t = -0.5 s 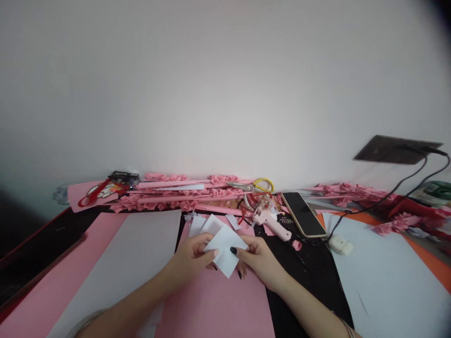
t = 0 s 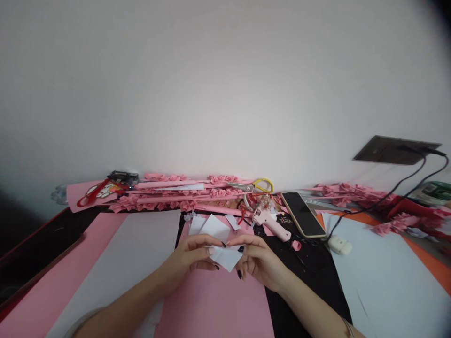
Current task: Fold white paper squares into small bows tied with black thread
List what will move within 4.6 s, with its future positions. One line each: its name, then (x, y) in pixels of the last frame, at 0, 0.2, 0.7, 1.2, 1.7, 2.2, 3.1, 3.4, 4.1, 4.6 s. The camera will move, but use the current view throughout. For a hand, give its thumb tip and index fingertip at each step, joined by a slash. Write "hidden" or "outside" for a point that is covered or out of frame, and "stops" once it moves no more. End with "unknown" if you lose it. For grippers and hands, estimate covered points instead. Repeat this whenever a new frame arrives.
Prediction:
small white paper square: (227, 256) (228, 256) (227, 252) (228, 253) (226, 251) (224, 245) (225, 249) (225, 248) (223, 232) (223, 234)
left hand: (216, 249)/(222, 246) (215, 252)/(223, 249) (214, 251)/(213, 250) (218, 250)/(221, 244) (218, 249)/(213, 263) (220, 246)/(225, 239) (213, 247)/(220, 241) (210, 246)/(217, 243) (205, 232)/(206, 226) (208, 231)/(206, 237)
right hand: (241, 251)/(230, 243) (245, 252)/(232, 248) (250, 249)/(242, 244) (246, 245)/(245, 241) (230, 258)/(229, 235) (234, 244)/(232, 248) (244, 247)/(232, 239) (248, 246)/(236, 241) (248, 235)/(241, 228) (236, 245)/(233, 257)

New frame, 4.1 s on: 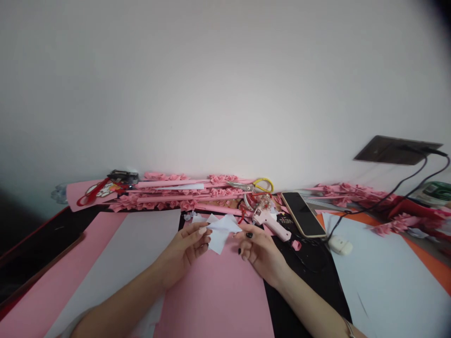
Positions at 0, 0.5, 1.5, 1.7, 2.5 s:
small white paper square: (223, 231) (223, 233) (220, 249) (221, 254) (225, 254)
left hand: (205, 231)/(206, 225) (208, 230)/(206, 236) (211, 243)/(207, 271) (213, 246)/(209, 271) (219, 251)/(217, 274)
right hand: (248, 234)/(241, 227) (236, 244)/(233, 256) (233, 256)/(233, 278) (230, 259)/(232, 281) (230, 253)/(223, 281)

